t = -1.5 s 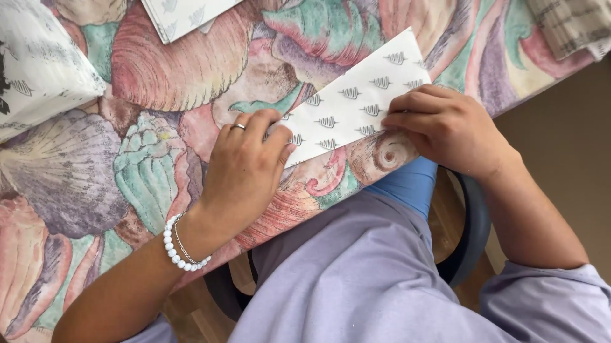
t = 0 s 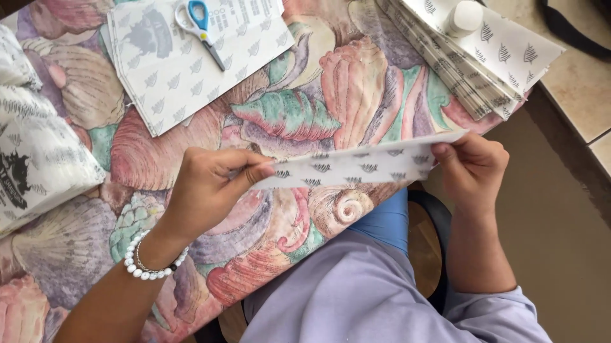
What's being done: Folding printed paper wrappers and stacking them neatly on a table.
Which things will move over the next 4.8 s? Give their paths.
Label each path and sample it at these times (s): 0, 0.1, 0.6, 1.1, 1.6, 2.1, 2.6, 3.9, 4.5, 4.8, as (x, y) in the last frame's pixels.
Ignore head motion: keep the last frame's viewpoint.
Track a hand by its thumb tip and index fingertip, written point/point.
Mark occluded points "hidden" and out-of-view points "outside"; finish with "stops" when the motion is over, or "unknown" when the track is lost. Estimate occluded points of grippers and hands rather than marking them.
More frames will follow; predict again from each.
folded white printed paper wrapper: (358, 164) (368, 174) (467, 129) outside (522, 21) (310, 34) stops
small white bottle: (464, 18) (464, 18) (464, 18) (469, 14) outside (453, 10) (453, 10) hidden hidden hidden
left hand: (275, 178)/(278, 169) (285, 183)/(290, 177) (319, 128)/(318, 139) (477, 32)/outside (493, 4)/outside (456, 34)/outside (177, 129)/(138, 101) (156, 117)/(147, 118) (154, 116)/(152, 110) (147, 113)/(151, 117)
right hand: (437, 143)/(435, 145) (451, 147)/(450, 148) unknown

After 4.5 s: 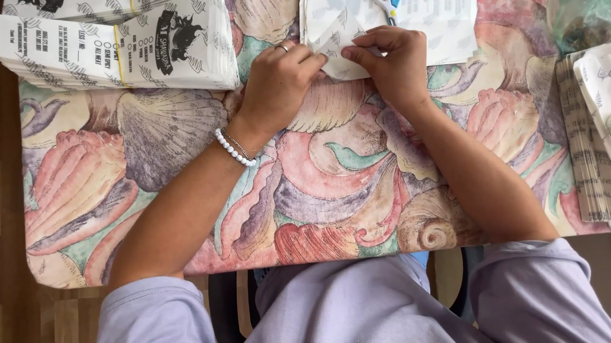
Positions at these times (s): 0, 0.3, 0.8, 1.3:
left hand: (321, 65)/(324, 58) (319, 58)/(319, 64) (339, 66)/(317, 46) (323, 57)/(316, 50)
right hand: (342, 50)/(352, 45) (330, 73)/(336, 53) (335, 57)/(344, 56) (335, 53)/(343, 61)

